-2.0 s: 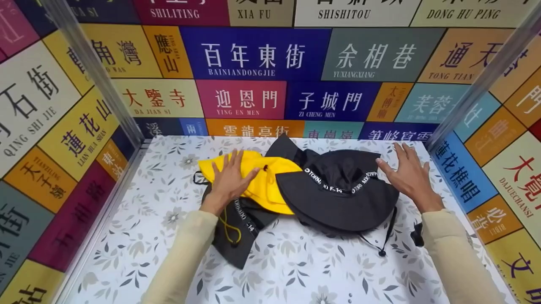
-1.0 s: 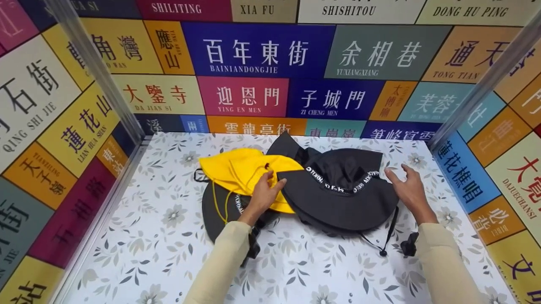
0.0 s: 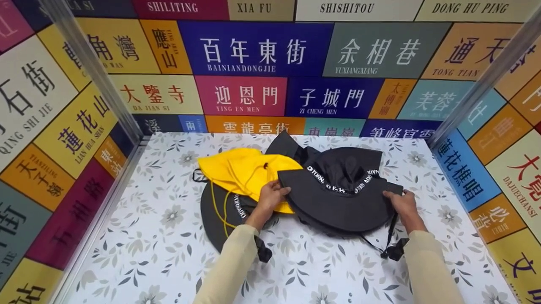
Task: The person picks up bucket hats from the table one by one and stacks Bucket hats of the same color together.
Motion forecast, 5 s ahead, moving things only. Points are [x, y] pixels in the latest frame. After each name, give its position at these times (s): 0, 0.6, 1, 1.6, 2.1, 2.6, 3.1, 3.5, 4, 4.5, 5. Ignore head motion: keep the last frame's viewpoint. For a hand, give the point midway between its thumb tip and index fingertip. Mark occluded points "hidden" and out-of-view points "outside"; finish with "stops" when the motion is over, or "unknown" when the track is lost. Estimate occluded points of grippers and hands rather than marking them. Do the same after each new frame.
black bucket hat with white lettering: [340, 191] [342, 191] [341, 191] [335, 189] [321, 186] [295, 186] [269, 191] [257, 196] [254, 205] [256, 209] [256, 211]
left hand: [291, 180] [299, 185] [309, 191] [299, 190] [279, 183] [254, 181] [227, 187] [217, 192] [215, 203] [218, 207] [217, 207]
right hand: [401, 187] [401, 183] [401, 179] [394, 173] [380, 168] [361, 168] [338, 173] [329, 179] [322, 188] [322, 193] [322, 198]

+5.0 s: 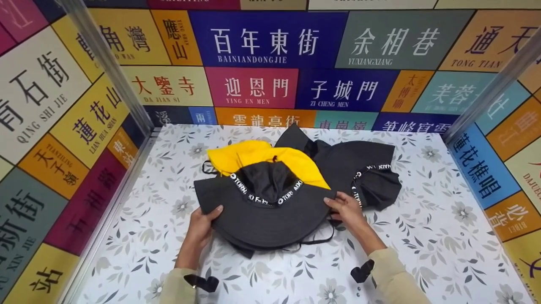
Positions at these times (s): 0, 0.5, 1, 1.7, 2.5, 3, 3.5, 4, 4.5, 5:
black bucket hat with white lettering: [355, 173] [355, 173] [355, 173] [355, 173] [355, 174] [354, 173] [355, 173] [359, 171] [366, 165] [368, 152]
right hand: [332, 192] [342, 186] [361, 180] unknown

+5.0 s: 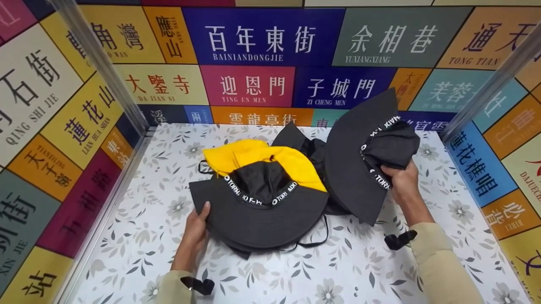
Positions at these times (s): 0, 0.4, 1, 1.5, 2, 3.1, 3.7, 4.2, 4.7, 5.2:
black bucket hat with white lettering: [259, 205] [259, 204] [253, 206] [241, 214] [231, 228] [251, 249] [252, 250] [254, 250] [254, 249] [258, 253]
black bucket hat with white lettering: [365, 153] [356, 143] [323, 147] [292, 168] [270, 183] [258, 204] [257, 204] [256, 203] [257, 204] [261, 207]
right hand: [390, 155] [383, 142] [353, 138] [323, 148] [298, 160] [276, 177] [291, 181] [303, 186] [313, 191] [314, 195]

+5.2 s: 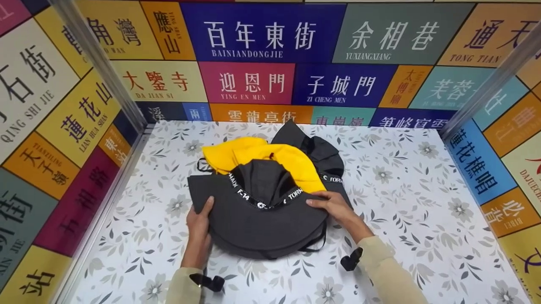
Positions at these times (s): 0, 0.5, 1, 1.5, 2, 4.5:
black bucket hat with white lettering: [258, 251] [259, 248] [262, 254] [277, 252] [315, 232] [396, 198]
black bucket hat with white lettering: [261, 205] [263, 202] [266, 208] [282, 202] [316, 181] [423, 180]
yellow bucket hat: [290, 161] [290, 161] [290, 161] [290, 161] [290, 161] [279, 175]
left hand: [214, 191] [216, 192] [220, 198] [230, 189] [242, 171] [258, 172]
right hand: [314, 193] [318, 189] [317, 196] [340, 190] [381, 175] [461, 212]

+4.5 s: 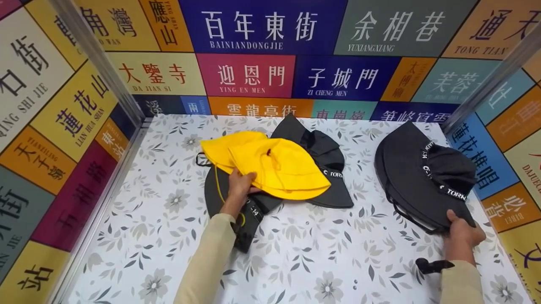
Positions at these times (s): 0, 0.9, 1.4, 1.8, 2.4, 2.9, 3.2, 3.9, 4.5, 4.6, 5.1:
yellow bucket hat: [279, 170] [280, 169] [280, 170] [281, 172] [290, 177] [290, 186] [292, 196] [296, 207] [297, 215] [298, 217] [298, 221]
left hand: [257, 166] [258, 164] [259, 165] [262, 167] [271, 171] [270, 183] [272, 192] [259, 191] [262, 202] [263, 204] [264, 207]
right hand: [462, 207] [465, 205] [461, 198] [421, 184] [368, 179] [348, 182] [341, 191] [346, 197] [344, 208] [344, 210] [346, 215]

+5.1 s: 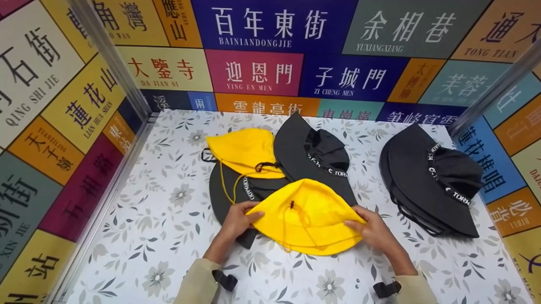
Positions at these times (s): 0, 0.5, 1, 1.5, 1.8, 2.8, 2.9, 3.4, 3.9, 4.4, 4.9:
yellow bucket hat: [244, 152] [244, 152] [244, 152] [244, 152] [249, 142] [251, 141] [252, 141] [250, 141] [243, 137] [238, 130] [248, 121]
left hand: [269, 204] [248, 180] [221, 155] [216, 148] [221, 147] [237, 146] [237, 148] [234, 150] [225, 147] [214, 142] [222, 145]

